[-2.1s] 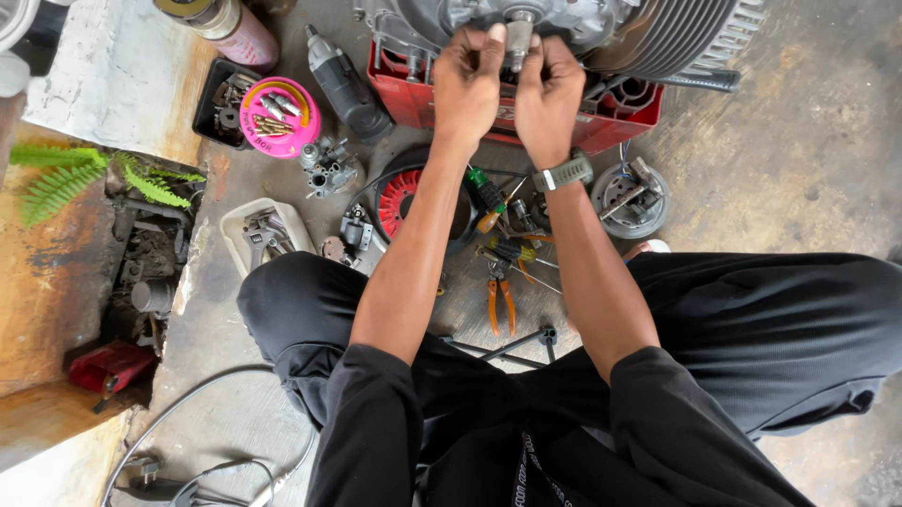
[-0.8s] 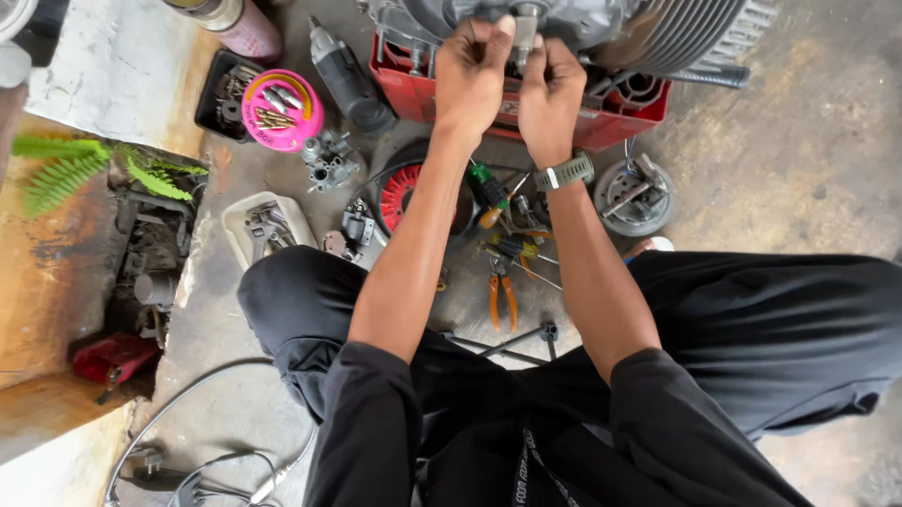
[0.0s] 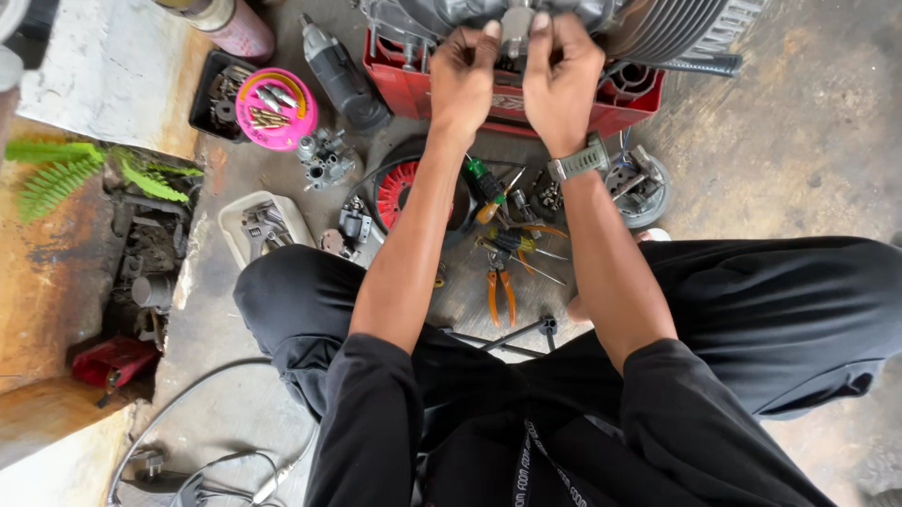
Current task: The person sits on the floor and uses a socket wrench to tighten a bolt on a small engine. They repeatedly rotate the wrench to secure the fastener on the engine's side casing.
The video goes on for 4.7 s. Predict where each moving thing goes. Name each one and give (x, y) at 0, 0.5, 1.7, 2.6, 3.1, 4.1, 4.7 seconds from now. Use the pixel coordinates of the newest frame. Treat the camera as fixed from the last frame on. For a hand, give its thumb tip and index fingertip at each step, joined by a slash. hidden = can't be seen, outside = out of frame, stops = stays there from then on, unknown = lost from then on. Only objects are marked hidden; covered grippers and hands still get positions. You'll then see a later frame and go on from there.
right hand: (542, 17)/(547, 57) (537, 24)/(535, 60) (545, 17)/(543, 57) (548, 17)/(543, 62) (537, 25)/(525, 55) (536, 28)/(521, 46) (545, 23)/(540, 60)

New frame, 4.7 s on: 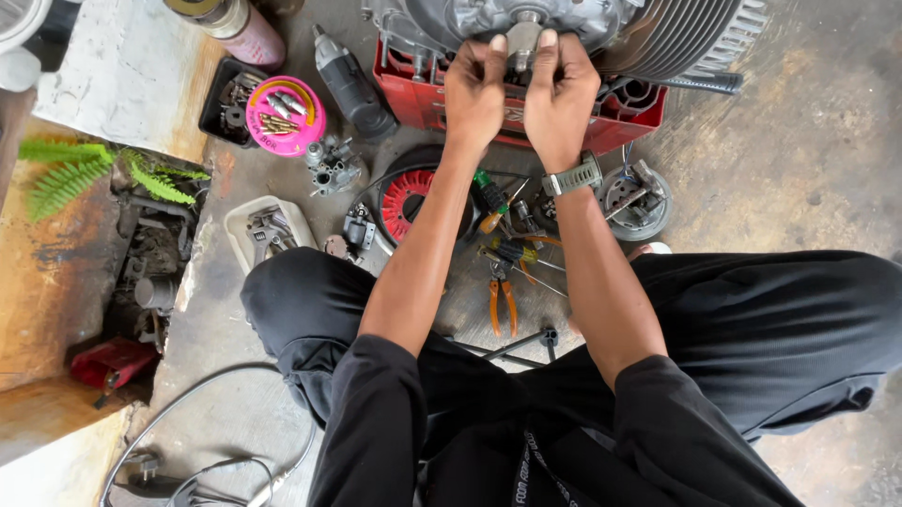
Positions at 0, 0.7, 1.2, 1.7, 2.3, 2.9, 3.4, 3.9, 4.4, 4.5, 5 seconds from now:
right hand: (550, 37)/(545, 72) (548, 34)/(536, 69) (541, 37)/(536, 76) (545, 37)/(532, 62) (552, 31)/(548, 69) (542, 43)/(527, 70) (543, 44)/(530, 69) (537, 49)/(524, 72) (544, 39)/(532, 69) (537, 46)/(533, 80) (552, 40)/(551, 78)

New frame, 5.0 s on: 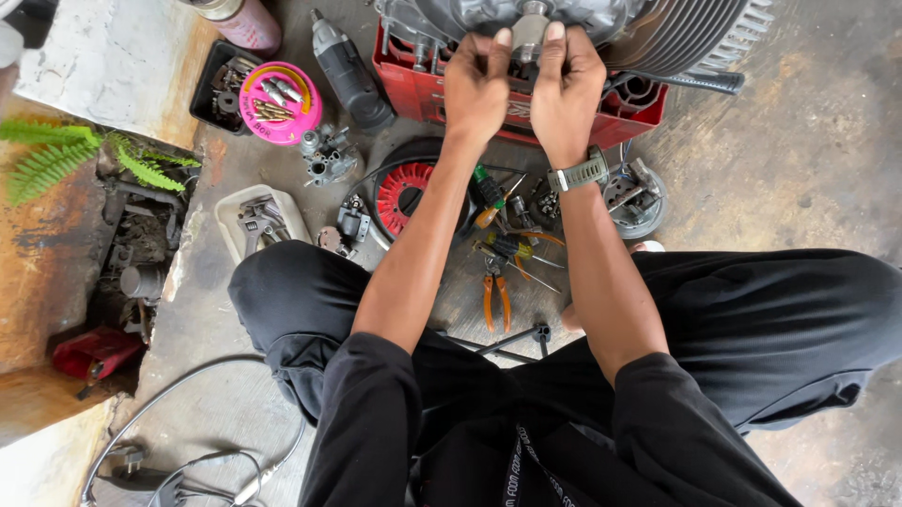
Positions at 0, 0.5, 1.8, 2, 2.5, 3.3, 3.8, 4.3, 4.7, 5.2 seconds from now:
left hand: (504, 36)/(504, 57) (503, 22)/(503, 47) (503, 23)/(506, 46) (508, 18)/(511, 42) (506, 19)/(508, 45) (509, 15)/(509, 45) (506, 25)/(508, 52) (506, 16)/(509, 48) (512, 18)/(512, 51) (505, 21)/(507, 48)
right hand: (559, 30)/(556, 71) (545, 34)/(539, 68) (554, 20)/(541, 49) (558, 24)/(551, 62) (558, 20)/(550, 58) (547, 31)/(539, 65) (561, 20)/(562, 65) (548, 28)/(541, 61) (550, 29)/(544, 67) (558, 28)/(555, 63)

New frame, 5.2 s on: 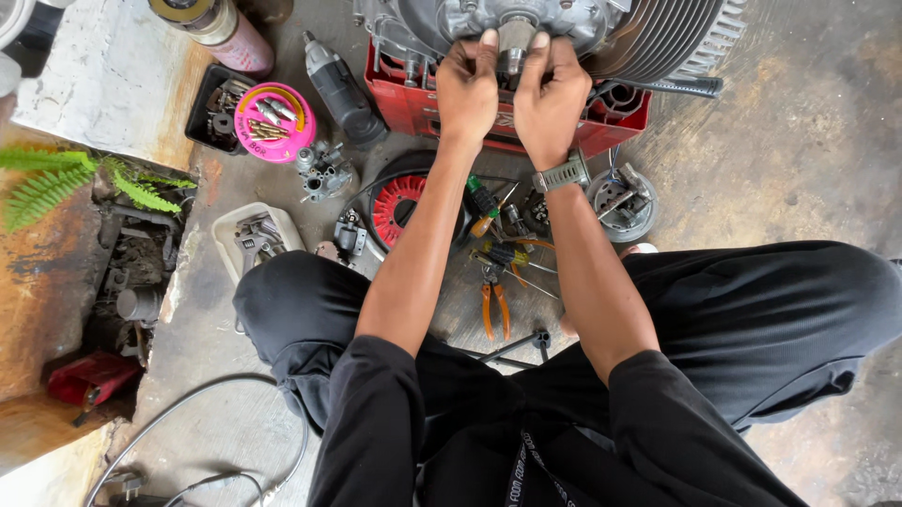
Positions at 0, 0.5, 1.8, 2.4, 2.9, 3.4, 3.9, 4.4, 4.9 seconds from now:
grey sandpaper strip: (516, 35) (514, 39) (516, 44) (515, 56) stops
left hand: (491, 35)/(494, 61) (492, 41)/(491, 66) (493, 46)/(492, 77) (492, 44)/(493, 68) (489, 54)/(486, 79) (493, 45)/(494, 66) (495, 50)/(492, 70) (493, 52)/(479, 78) (496, 52)/(488, 79)
right hand: (542, 40)/(541, 74) (535, 44)/(534, 79) (538, 51)/(538, 86) (537, 59)/(538, 94) (545, 51)/(549, 90) (531, 61)/(537, 97) (534, 56)/(537, 92) (512, 75)/(508, 99) (517, 76)/(504, 93)

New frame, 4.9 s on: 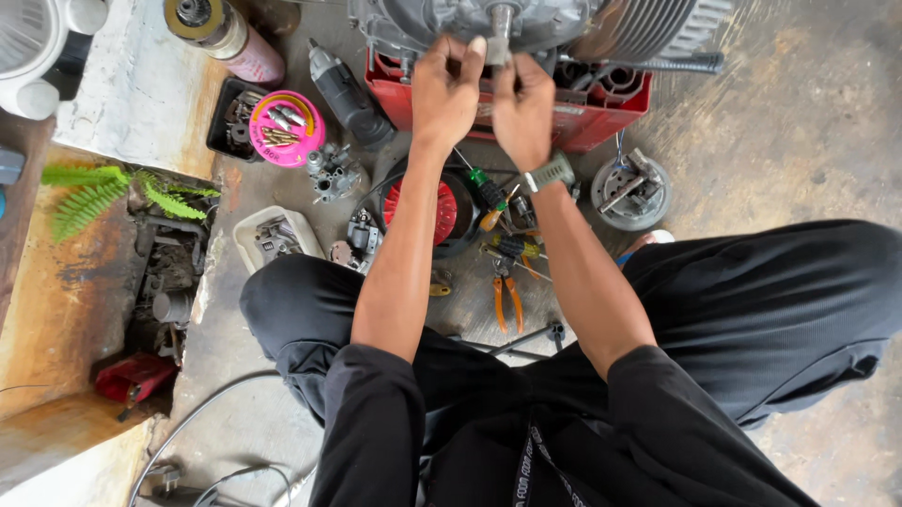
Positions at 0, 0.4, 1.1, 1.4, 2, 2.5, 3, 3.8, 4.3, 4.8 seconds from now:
grey sandpaper strip: (498, 51) (497, 45) (497, 31) (498, 30) (496, 28) (497, 23) (498, 29) (507, 31) stops
left hand: (479, 43)/(473, 71) (476, 43)/(472, 68) (473, 35)/(475, 59) (473, 30)/(475, 57) (475, 29)/(477, 56) (476, 30)/(483, 51) (479, 32)/(482, 57) (491, 42)/(487, 79) (494, 48)/(500, 67) (489, 46)/(495, 69)
right hand: (503, 66)/(492, 84) (515, 47)/(507, 73) (518, 32)/(515, 63) (518, 31)/(514, 63) (513, 35)/(519, 71) (524, 21)/(521, 55) (514, 34)/(508, 61) (529, 23)/(542, 62) (521, 26)/(534, 60) (522, 33)/(531, 67)

